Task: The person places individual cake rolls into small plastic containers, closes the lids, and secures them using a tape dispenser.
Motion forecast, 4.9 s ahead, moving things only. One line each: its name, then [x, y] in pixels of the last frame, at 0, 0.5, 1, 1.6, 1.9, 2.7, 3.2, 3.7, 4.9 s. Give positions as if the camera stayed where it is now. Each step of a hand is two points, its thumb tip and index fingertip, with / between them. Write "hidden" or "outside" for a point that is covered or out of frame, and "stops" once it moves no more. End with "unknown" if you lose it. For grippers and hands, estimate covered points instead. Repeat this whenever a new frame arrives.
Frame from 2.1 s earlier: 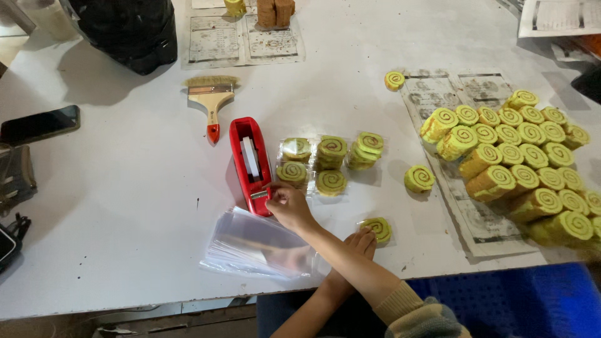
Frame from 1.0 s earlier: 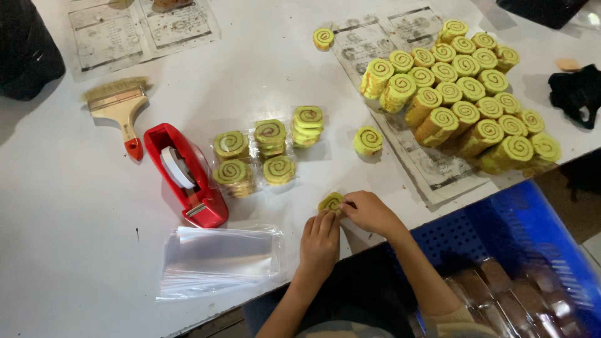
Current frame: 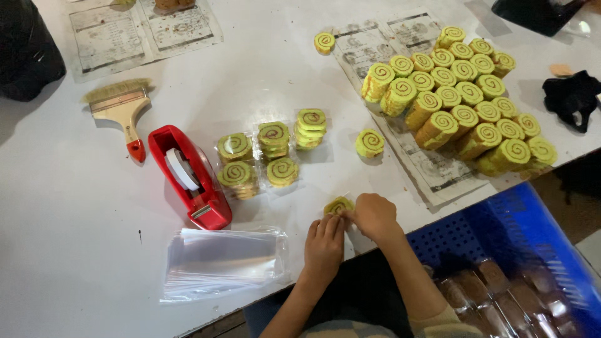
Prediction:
green swirl cake roll slice: [338, 208] [339, 210] [339, 211] [337, 221] [323, 196] [281, 170] stops
clear plastic wrapper: hidden hidden hidden hidden hidden [243, 239] [219, 247] [270, 203] [323, 214]
left hand: [339, 229]/[342, 218] [339, 228]/[341, 218] [342, 223]/[343, 221] [333, 225]/[335, 220] [319, 231]/[312, 210] [192, 259]/[170, 258] [197, 260]/[184, 257] [196, 260]/[188, 254] [338, 249]/[342, 241]
right hand: [339, 211]/[362, 216] [355, 212]/[363, 226] [353, 222]/[354, 229] [349, 226]/[341, 214] [338, 203]/[332, 193] [279, 213]/[277, 207] [244, 248]/[247, 245] [284, 220]/[283, 221] [380, 156]/[385, 142]

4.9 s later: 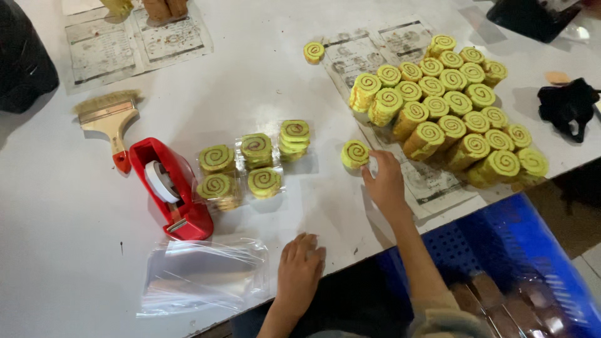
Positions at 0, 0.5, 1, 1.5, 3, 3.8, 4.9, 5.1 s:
green swirl cake roll slice: [355, 153] [356, 154] [357, 150] [324, 219] [325, 215] [328, 210] [326, 218] [323, 220]
clear plastic wrapper: [302, 225] [303, 221] [304, 223] [312, 223] [321, 214] [319, 204] [326, 215] [323, 217]
left hand: [319, 261]/[322, 253] [312, 252]/[316, 250] [314, 253]/[316, 253] [317, 254]/[318, 252] [314, 212]/[313, 213] [310, 197]/[316, 193] [322, 231]/[325, 221] [319, 235]/[321, 230]
right hand: [363, 166]/[369, 153] [354, 167]/[358, 136] [356, 165]/[357, 136] [333, 232]/[312, 208] [322, 240]/[323, 215] [326, 237]/[320, 214] [335, 229]/[331, 219] [335, 228]/[330, 221]

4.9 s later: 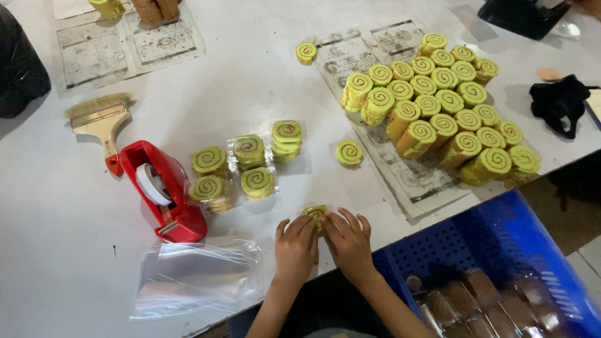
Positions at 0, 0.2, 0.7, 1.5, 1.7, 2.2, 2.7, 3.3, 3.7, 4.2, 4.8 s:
green swirl cake roll slice: [316, 218] [314, 220] [308, 218] [289, 228] [289, 230] [302, 220] stops
clear plastic wrapper: [316, 215] [314, 217] [310, 217] [289, 225] [290, 228] [303, 219] [309, 218] [310, 217] [303, 219] stops
left hand: [313, 231]/[316, 222] [310, 235]/[312, 231] [303, 247]/[303, 233] [295, 296]/[285, 274] [299, 293]/[285, 265] [314, 269]/[298, 235] [299, 240]/[302, 229] [302, 247]/[301, 227] [298, 244]/[301, 229] [300, 241]/[303, 234] [300, 239]/[303, 231]
right hand: [326, 229]/[322, 219] [325, 228]/[321, 221] [224, 230]/[214, 219] [167, 216]/[169, 215] [162, 217]/[169, 217] [167, 236]/[178, 239] [172, 234]/[179, 238] [212, 232]/[210, 236] [315, 223]/[314, 224] [314, 225]/[314, 212] [316, 230]/[324, 222]

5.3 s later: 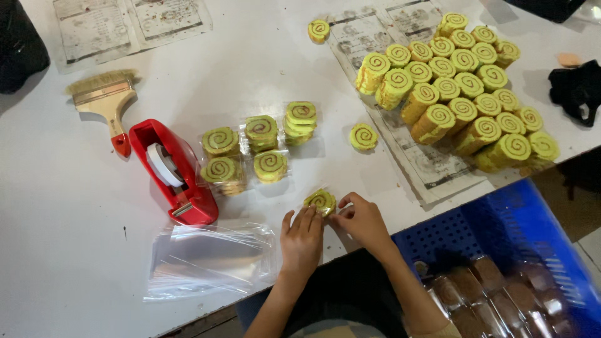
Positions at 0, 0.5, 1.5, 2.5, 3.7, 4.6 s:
green swirl cake roll slice: [320, 203] [319, 204] [317, 208] [270, 163] stops
green swirl cake roll slice: [363, 136] [363, 136] [363, 136] [363, 136] [363, 136] [330, 193]
clear plastic wrapper: [320, 202] [319, 203] [317, 208] [270, 163] stops
clear plastic wrapper: hidden hidden hidden [207, 247] [310, 205] [319, 200]
left hand: [319, 215]/[320, 215] [319, 217]/[320, 216] [310, 221]/[307, 202] [186, 255]/[163, 247] [324, 239]/[323, 222] [323, 229]/[323, 224]
right hand: [331, 218]/[341, 212] [329, 208]/[324, 203] [328, 213]/[325, 206] [226, 250]/[235, 230] [359, 159]/[372, 144] [330, 209]/[323, 170]

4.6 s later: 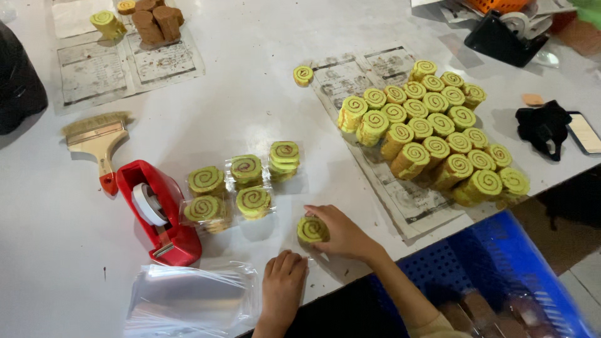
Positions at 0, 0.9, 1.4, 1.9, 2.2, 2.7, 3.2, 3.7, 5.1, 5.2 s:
clear plastic wrapper: [300, 237] [307, 229] [308, 231] [307, 226] [302, 217] [311, 222] [308, 231] stops
left hand: [305, 266]/[305, 261] [315, 240]/[310, 233] [300, 238]/[301, 233] [298, 237]/[300, 233] [301, 216]/[310, 210] [299, 213]/[304, 205] [309, 244]/[313, 239] [314, 250]/[315, 248] [288, 275]/[287, 254] [290, 274]/[288, 253]
right hand: [311, 247]/[304, 207] [327, 230]/[325, 226] [321, 230]/[319, 228] [310, 258]/[305, 240] [309, 257]/[306, 242] [316, 256]/[307, 241] [316, 257]/[309, 242] [323, 250]/[322, 243] [166, 231]/[170, 237] [166, 233]/[167, 239]

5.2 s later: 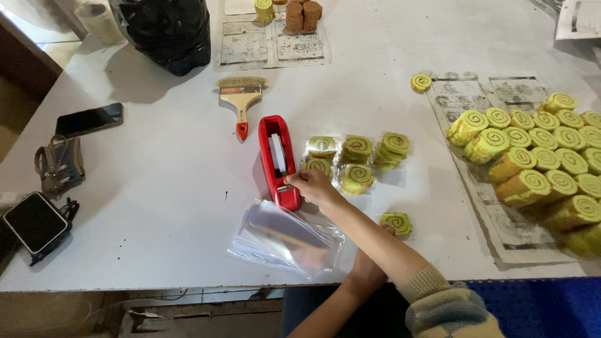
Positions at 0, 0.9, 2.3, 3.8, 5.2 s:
green swirl cake roll slice: [395, 223] [395, 227] [398, 225] [405, 228] [358, 176]
clear plastic wrapper: [396, 223] [396, 227] [399, 224] [405, 227] [358, 176]
left hand: [371, 255]/[375, 235] [393, 241]/[394, 237] [393, 244]/[400, 237] [407, 236]/[408, 231] [315, 191]/[326, 175]
right hand: [291, 178]/[288, 184] [287, 198]/[291, 204] [411, 238]/[409, 233] [407, 242]/[415, 234] [358, 194]/[361, 178]

